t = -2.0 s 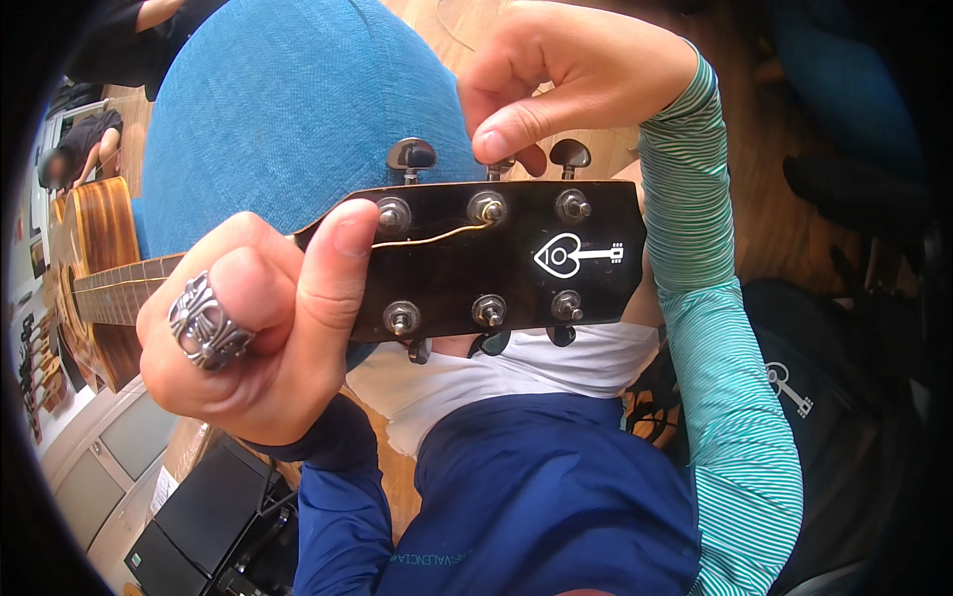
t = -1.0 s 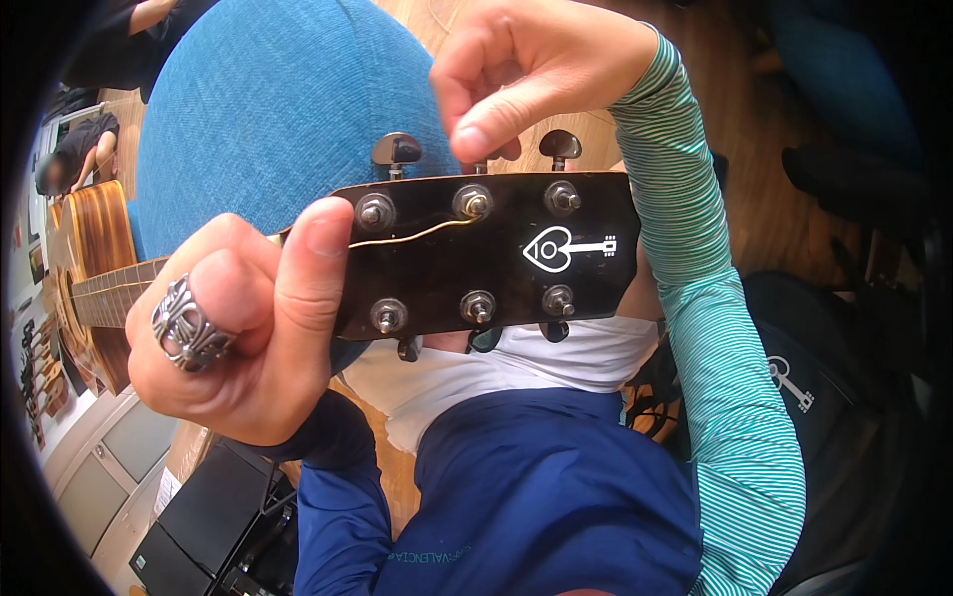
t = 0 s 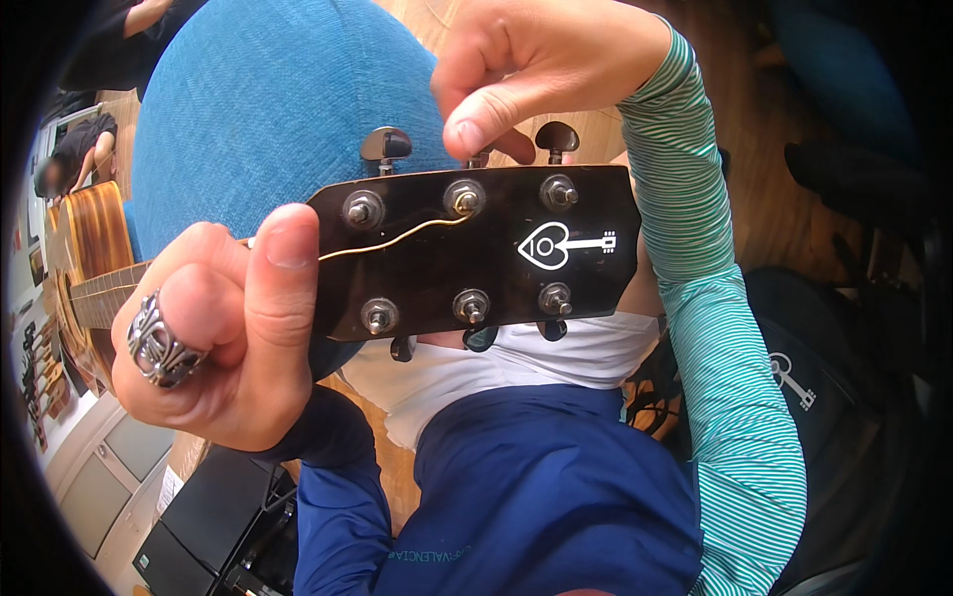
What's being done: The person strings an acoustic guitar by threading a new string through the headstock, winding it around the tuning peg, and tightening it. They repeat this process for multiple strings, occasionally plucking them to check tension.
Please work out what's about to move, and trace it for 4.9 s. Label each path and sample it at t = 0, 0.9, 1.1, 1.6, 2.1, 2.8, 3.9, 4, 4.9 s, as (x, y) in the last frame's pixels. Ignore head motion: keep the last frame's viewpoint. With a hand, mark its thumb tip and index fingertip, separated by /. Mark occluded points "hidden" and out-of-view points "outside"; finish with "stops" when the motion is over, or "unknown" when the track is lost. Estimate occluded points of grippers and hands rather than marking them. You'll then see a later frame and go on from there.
bronze guitar string: (381, 246) (427, 233) (432, 227) (413, 252) (411, 261) (413, 261) (398, 264) (406, 256) (422, 268)
left hand: (287, 202)/(279, 328) (372, 224)/(336, 290) (368, 205)/(328, 128) (338, 225)/(238, 189) (317, 249)/(228, 293) (306, 232)/(215, 298) (276, 251)/(281, 319) (290, 239)/(306, 314) (351, 287)/(280, 346)
right hand: (496, 170)/(451, 153) (470, 143)/(430, 142) (467, 159)/(423, 152) (462, 161)/(439, 161) (484, 168)/(429, 149) (509, 184)/(467, 157) (478, 187)/(431, 156) (504, 167)/(435, 137) (471, 163)/(442, 144)

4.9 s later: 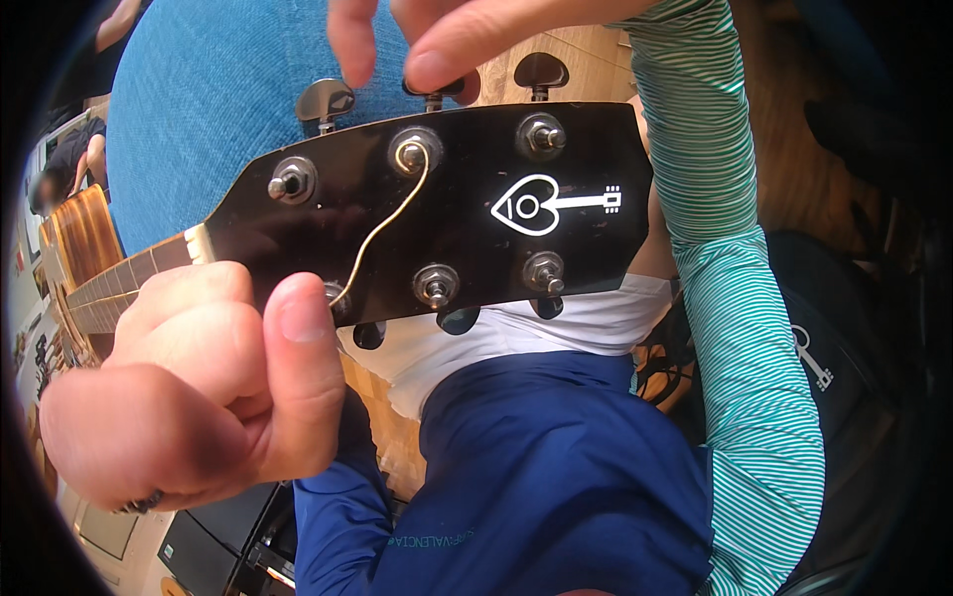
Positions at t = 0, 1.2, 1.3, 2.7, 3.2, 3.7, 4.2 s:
bronze guitar string: (366, 243) (368, 245) (363, 243) (361, 250) (414, 241) (421, 235) (373, 179)
left hand: (288, 273)/(203, 357) (289, 261)/(252, 365) (288, 263)/(256, 369) (283, 290)/(192, 396) (335, 251)/(288, 233) (422, 243)/(396, 250) (311, 160)/(323, 159)
right hand: (418, 106)/(397, 90) (453, 82)/(424, 87) (434, 89)/(428, 101) (472, 95)/(405, 95) (420, 111)/(458, 116) (411, 124)/(439, 117) (392, 117)/(426, 119)

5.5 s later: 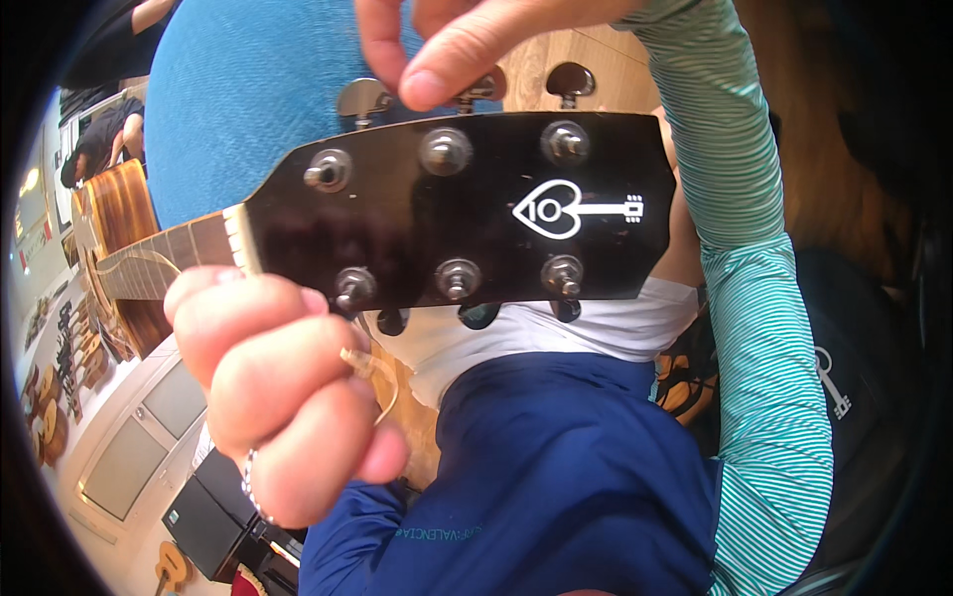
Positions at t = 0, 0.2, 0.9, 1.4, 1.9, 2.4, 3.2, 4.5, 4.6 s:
bronze guitar string: (387, 390) (173, 328) (236, 336) (231, 341) (207, 331) (200, 339) (210, 335) (249, 339) (242, 343)
left hand: (420, 476)/(335, 378) (333, 522)/(293, 445) (408, 509)/(377, 480) (323, 487)/(302, 469) (293, 441)/(281, 417) (271, 416)/(267, 401) (282, 406)/(236, 416) (285, 412)/(268, 408) (281, 422)/(275, 406)
right hand: (422, 121)/(430, 93) (464, 62)/(462, 42) (399, 511)/(359, 468) (323, 491)/(320, 464) (283, 393)/(285, 388) (210, 405)/(267, 419) (343, 383)/(297, 369) (339, 406)/(308, 414) (321, 415)/(296, 422)

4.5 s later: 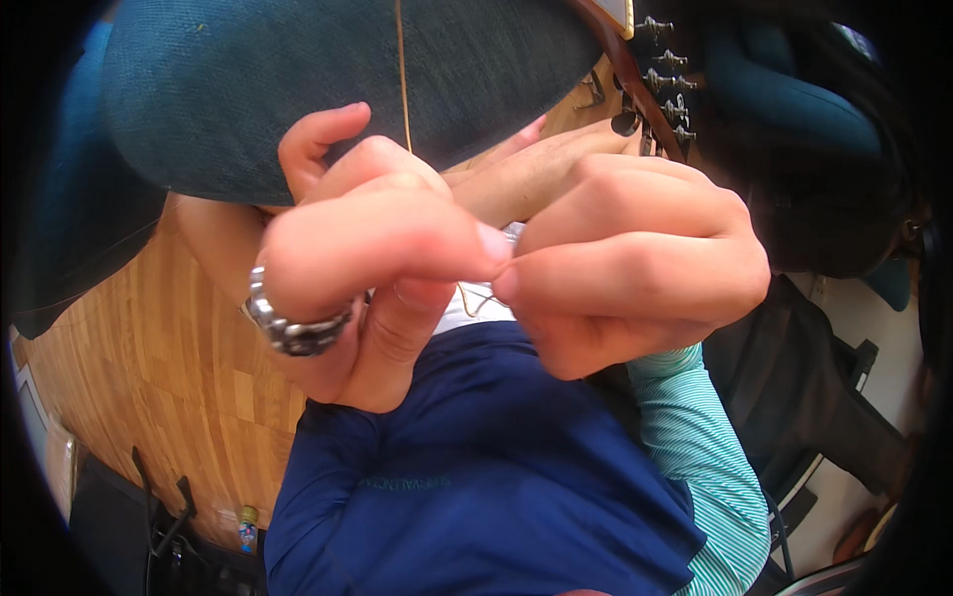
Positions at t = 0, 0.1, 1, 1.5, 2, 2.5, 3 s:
bronze guitar string: (405, 107) (397, 103) (331, 129) (321, 122) (307, 72) (272, 161) (102, 239)
left hand: (461, 273)/(467, 241) (476, 287)/(483, 235) (492, 335)/(471, 307) (497, 339)/(468, 326) (542, 269)/(524, 232) (473, 180)/(476, 148) (471, 185)/(474, 162)
right hand: (530, 264)/(517, 267) (532, 268)/(534, 265) (588, 318)/(557, 276) (565, 304)/(577, 277) (554, 227)/(564, 226) unknown

